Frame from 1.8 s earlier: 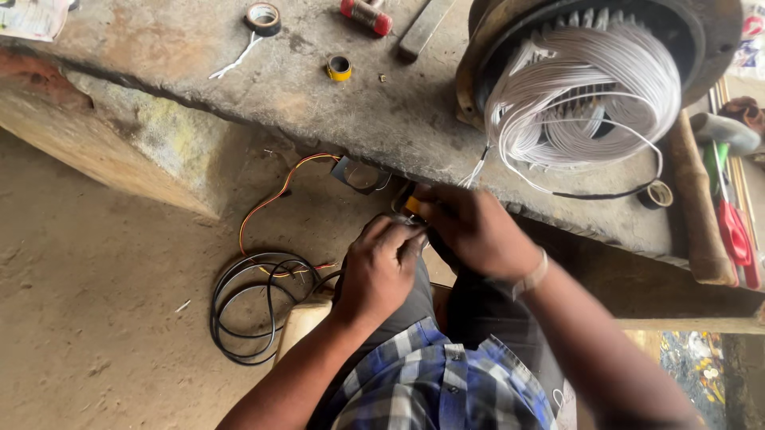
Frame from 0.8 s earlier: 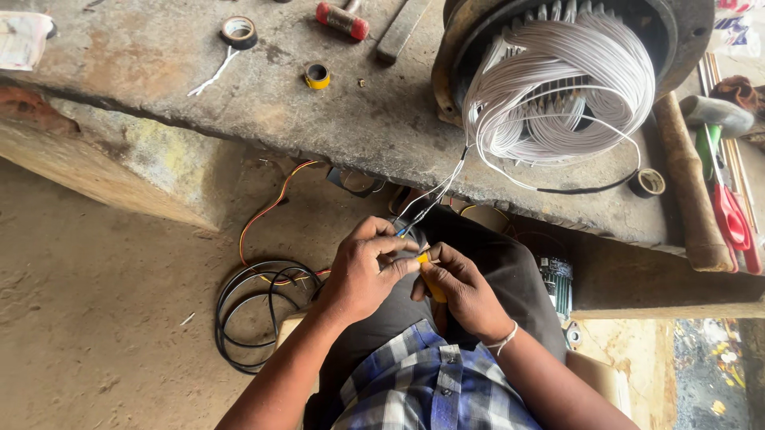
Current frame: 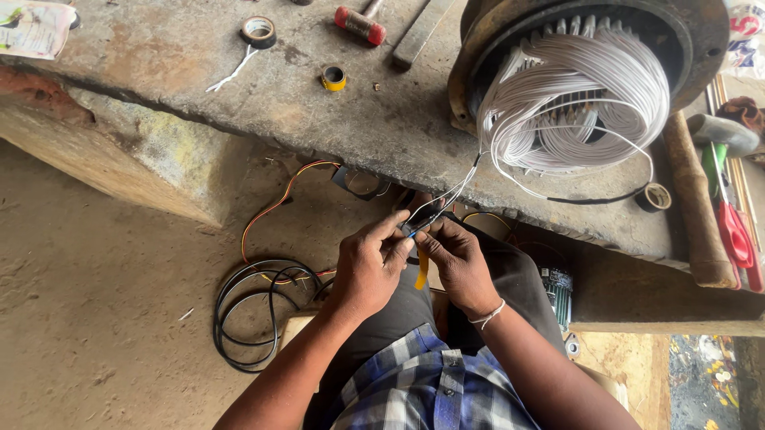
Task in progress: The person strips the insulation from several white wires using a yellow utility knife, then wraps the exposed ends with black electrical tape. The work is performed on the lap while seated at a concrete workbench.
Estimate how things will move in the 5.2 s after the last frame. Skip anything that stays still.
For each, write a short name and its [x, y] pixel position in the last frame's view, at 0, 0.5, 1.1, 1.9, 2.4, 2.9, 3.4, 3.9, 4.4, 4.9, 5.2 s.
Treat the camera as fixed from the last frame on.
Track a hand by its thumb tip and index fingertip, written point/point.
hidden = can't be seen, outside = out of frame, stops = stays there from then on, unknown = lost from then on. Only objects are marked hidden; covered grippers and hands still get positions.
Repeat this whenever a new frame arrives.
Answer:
yellow and black tape strip: [422, 268] [421, 271] [420, 226] [445, 236] [429, 250] [410, 212] [426, 245] [427, 221] [435, 248] [439, 238] [394, 192]
bunch of white lead wires: [440, 203] [437, 203] [465, 178] [446, 202] [446, 202] [469, 181] [452, 202] [449, 199] [449, 201] [445, 202] [433, 207]
left hand: [410, 241]/[408, 212] [407, 236]/[407, 224] [410, 243]/[408, 237] [426, 241]/[418, 238] [414, 233]/[413, 230] [417, 243]/[411, 230] [420, 242]/[420, 235] [411, 243]/[406, 236] [423, 240]/[422, 236] [409, 235]/[404, 226] [417, 240]/[416, 225]
right hand: [420, 237]/[415, 239] [417, 240]/[413, 240] [406, 212]/[407, 212] [439, 226]/[431, 241] [431, 258]/[434, 266] [409, 211]/[414, 217] [433, 238]/[419, 230] [436, 237]/[431, 233] [444, 224]/[433, 221] [447, 250]/[440, 253] [445, 186]/[420, 190]

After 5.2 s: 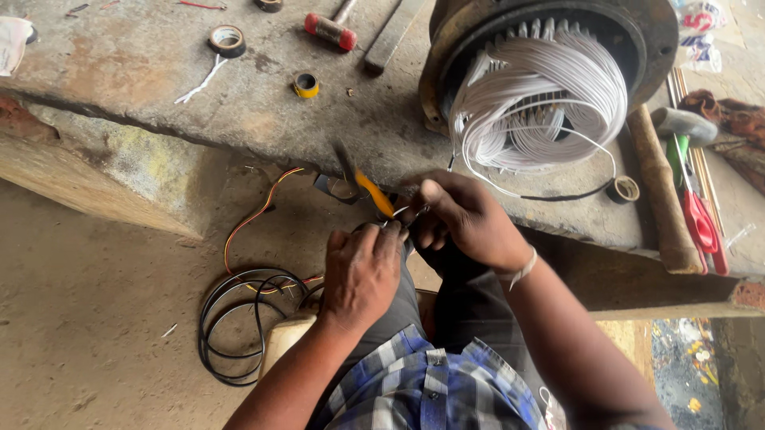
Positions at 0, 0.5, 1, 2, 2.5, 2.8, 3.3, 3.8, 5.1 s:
yellow and black tape strip: [373, 193] [386, 227] [377, 223] [384, 207] [407, 240] [420, 257] [351, 197] [414, 251] [410, 224]
bunch of white lead wires: [412, 207] [421, 192] [418, 191] [434, 181] [419, 199] [417, 200] [416, 195] stops
left hand: [399, 240]/[397, 225] [376, 230]/[377, 210] [366, 226]/[368, 205] [386, 239]/[387, 230] [396, 233]/[395, 227] [387, 226]/[384, 222] [388, 230]/[383, 218] [382, 224]/[380, 220] [382, 223]/[379, 216]
right hand: [423, 185]/[399, 190] [395, 212]/[402, 202] [389, 217]/[401, 206] [393, 214]/[389, 209] [404, 237]/[395, 233] [418, 260]/[417, 271] [433, 186]/[406, 215] [417, 255]/[416, 263] [417, 235]/[414, 245]

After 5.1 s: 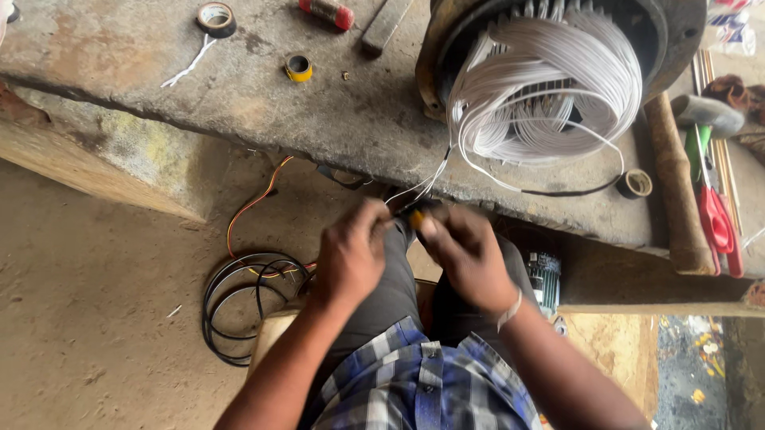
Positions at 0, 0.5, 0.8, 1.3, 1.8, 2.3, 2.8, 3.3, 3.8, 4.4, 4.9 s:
yellow and black tape strip: [416, 219] [411, 224] [410, 227] [416, 208] [415, 231] [429, 230] [365, 193] [436, 231] [359, 188] [450, 217] [427, 223]
bunch of white lead wires: [417, 190] [429, 184] [430, 183] [424, 184] [434, 183] [422, 188] [426, 188] stops
left hand: [387, 218]/[384, 210] [403, 218]/[401, 208] [396, 217]/[399, 207] [392, 215]/[390, 209] [406, 219]/[406, 206] [400, 212]/[394, 209] [410, 218]/[403, 207] [405, 215]/[401, 207] [411, 216]/[404, 206] [413, 219]/[408, 211] [418, 213]/[414, 205]
right hand: [423, 230]/[420, 240] [429, 199]/[414, 210] [423, 208]/[403, 208] [424, 219]/[419, 232] [428, 200]/[408, 203] [440, 233]/[435, 246] [440, 199]/[419, 210] [443, 232]/[441, 248] [444, 188]/[426, 205] [451, 221]/[445, 231] [442, 207]/[422, 200]

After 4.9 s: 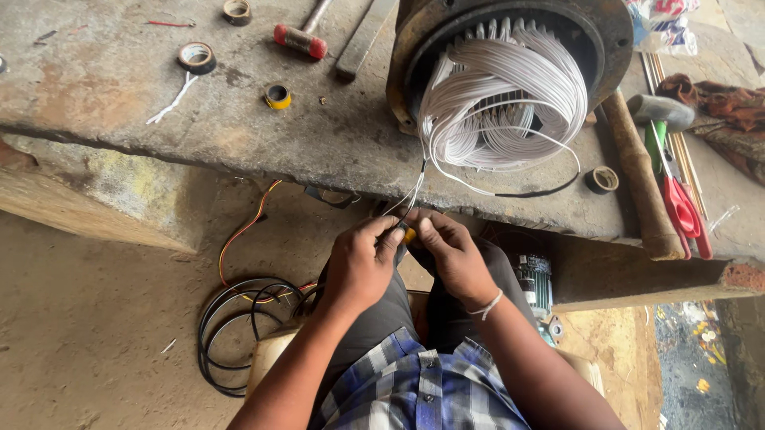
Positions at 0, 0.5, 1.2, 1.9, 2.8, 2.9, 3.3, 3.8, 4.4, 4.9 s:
yellow and black tape strip: [410, 235] [439, 246] [429, 222] [418, 196] [393, 192] [388, 176] [405, 239] [401, 193] [415, 248] [394, 185]
bunch of white lead wires: [409, 199] [407, 199] [413, 195] [412, 198] [397, 208] [413, 195] [416, 191] [422, 179] [413, 196] [404, 204]
right hand: [422, 218]/[403, 213] [428, 226]/[429, 243] [407, 221]/[395, 227] [442, 174]/[418, 210] [407, 182]/[404, 207] [437, 182]/[417, 204] [410, 211]/[389, 220] [413, 195]/[412, 211] [413, 219]/[405, 232] [409, 182]/[403, 201]

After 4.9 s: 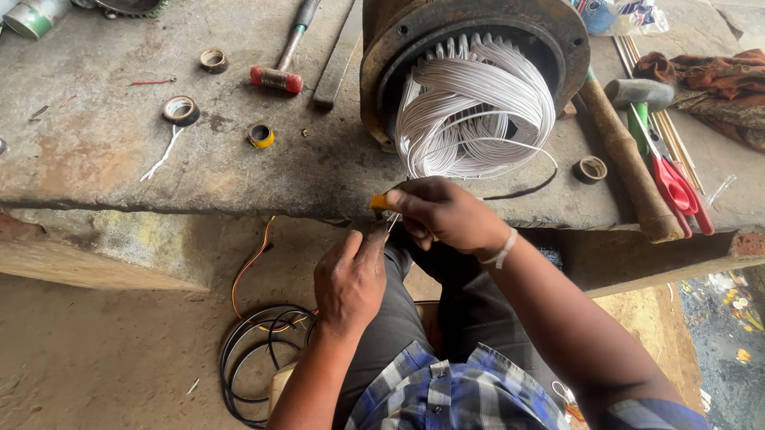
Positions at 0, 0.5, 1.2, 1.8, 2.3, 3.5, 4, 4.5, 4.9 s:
yellow and black tape strip: [380, 202] [397, 253] [363, 209] [436, 252] [402, 232] [402, 250] [401, 241] [407, 267] [394, 290]
bunch of white lead wires: [393, 219] [400, 210] [402, 207] [400, 209] [400, 209] [402, 204] [403, 209] stops
left hand: [383, 240]/[382, 224] [386, 234]/[389, 224] [390, 232]/[387, 223] [390, 234]/[384, 226] [393, 231]/[394, 222] [388, 230]/[397, 220] [390, 232]/[395, 224] [385, 234]/[397, 229] [374, 227]/[382, 223]
right hand: [394, 197]/[392, 216] [404, 234]/[400, 245] [436, 207]/[404, 214] [423, 217]/[420, 228] [415, 210]/[395, 224] [400, 219]/[391, 219] [401, 228]/[407, 227] [397, 277]/[401, 271] [414, 262]/[411, 268]

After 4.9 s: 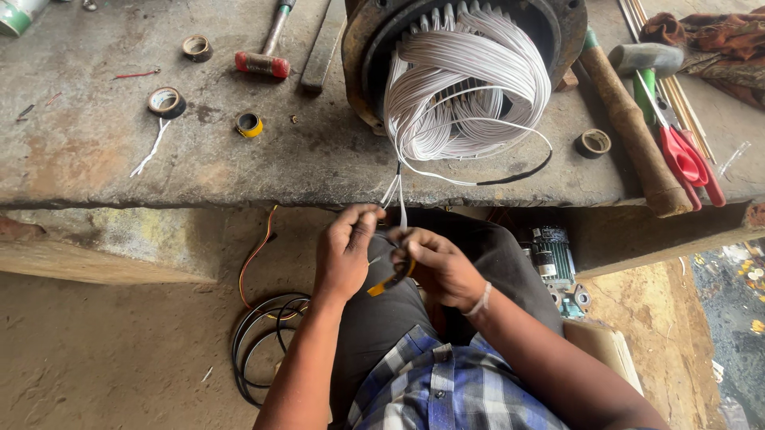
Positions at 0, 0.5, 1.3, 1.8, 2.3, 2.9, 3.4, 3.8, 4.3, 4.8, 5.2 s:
yellow and black tape strip: [392, 277] [450, 283] [427, 289] [409, 296] [425, 294] [411, 289] [409, 285] [411, 301] [433, 275] [400, 232] [403, 284]
bunch of white lead wires: [394, 197] [397, 216] [405, 215] [406, 216] [401, 215] [399, 215] [397, 212] [404, 214] [399, 214] [402, 211] [398, 208]
left hand: [370, 214]/[379, 210] [404, 278]/[397, 259] [407, 278]/[401, 256] [405, 278]/[406, 270] [400, 283]/[405, 273] [402, 281]/[401, 268] [391, 283]/[394, 264] [399, 288]/[405, 273] [396, 276]/[392, 266] [408, 282]/[410, 269] [391, 276]/[395, 258]
right hand: [412, 248]/[409, 254] [461, 247]/[452, 250] [430, 270]/[426, 266] [421, 278]/[418, 275] [427, 298]/[427, 301] [444, 252]/[447, 231] [433, 255]/[435, 237] [418, 277]/[409, 266] [432, 279]/[428, 282] [441, 233]/[431, 244] [441, 230]/[429, 241]

